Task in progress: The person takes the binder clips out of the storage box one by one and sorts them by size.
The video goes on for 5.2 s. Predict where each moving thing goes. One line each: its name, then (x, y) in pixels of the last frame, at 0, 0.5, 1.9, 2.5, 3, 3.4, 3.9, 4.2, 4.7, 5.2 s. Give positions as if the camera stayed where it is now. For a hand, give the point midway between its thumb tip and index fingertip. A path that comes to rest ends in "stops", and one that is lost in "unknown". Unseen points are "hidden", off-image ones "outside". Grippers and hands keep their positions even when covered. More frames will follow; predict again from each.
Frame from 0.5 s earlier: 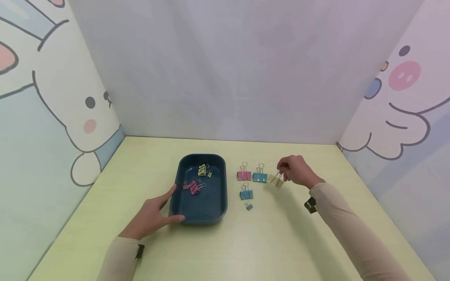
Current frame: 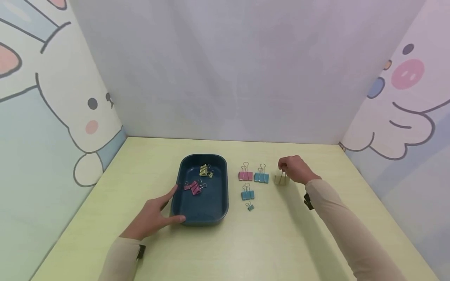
medium pink binder clip: (195, 189) (195, 189) (195, 189) (195, 189) (195, 189) (194, 189) (196, 187) (199, 181) (210, 178) (230, 180)
right hand: (283, 169) (282, 161) (210, 162) (196, 177) (195, 180) (197, 181) (199, 177) (200, 171) (210, 166) (230, 169)

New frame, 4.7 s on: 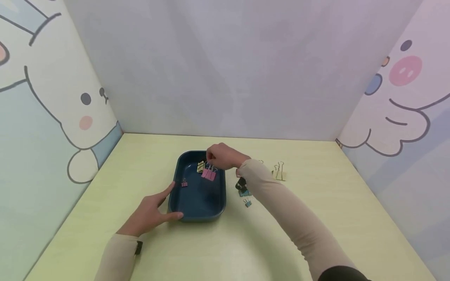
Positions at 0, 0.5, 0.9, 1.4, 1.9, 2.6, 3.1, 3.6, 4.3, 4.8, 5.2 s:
medium pink binder clip: (208, 175) (228, 177) (248, 176) (264, 187) stops
right hand: (208, 163) (229, 166) (249, 168) (265, 179) (261, 183) (261, 178) (252, 174) (235, 170) (197, 161) (184, 166) (185, 176)

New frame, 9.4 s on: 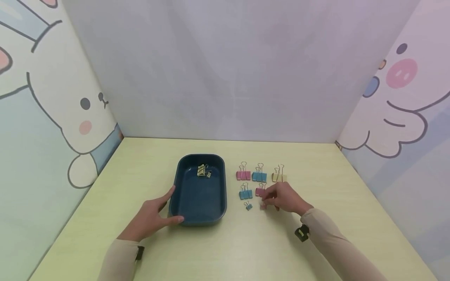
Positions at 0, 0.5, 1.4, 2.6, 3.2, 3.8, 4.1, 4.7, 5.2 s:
right hand: (264, 206) (265, 202) (263, 197) (241, 182) (218, 165) (204, 162) (206, 165) (203, 166) (197, 164)

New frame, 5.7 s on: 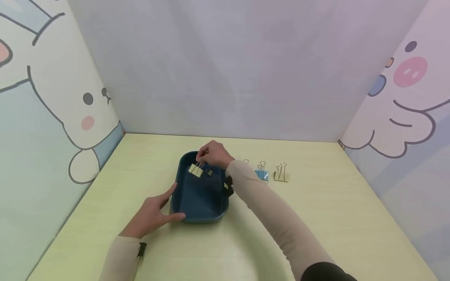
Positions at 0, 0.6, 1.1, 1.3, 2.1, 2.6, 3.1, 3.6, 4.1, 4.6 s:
medium yellow binder clip: (195, 170) (208, 179) (233, 189) (243, 191) (281, 193) stops
right hand: (197, 161) (206, 169) (231, 179) (241, 182) (282, 185) (283, 187) (284, 183) (281, 178) (271, 175) (248, 169)

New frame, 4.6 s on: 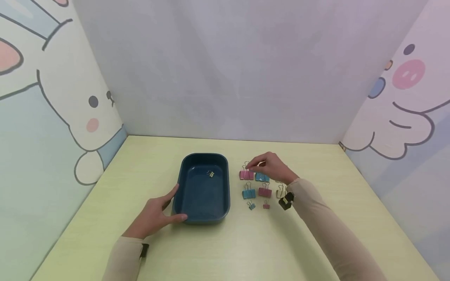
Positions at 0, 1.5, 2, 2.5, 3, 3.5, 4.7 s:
small yellow binder clip: (212, 174) (212, 174) (208, 175) (205, 176) (202, 176) (204, 175) (263, 190)
right hand: (248, 170) (202, 165) (210, 171) (207, 170) (202, 173) (202, 173) (266, 189)

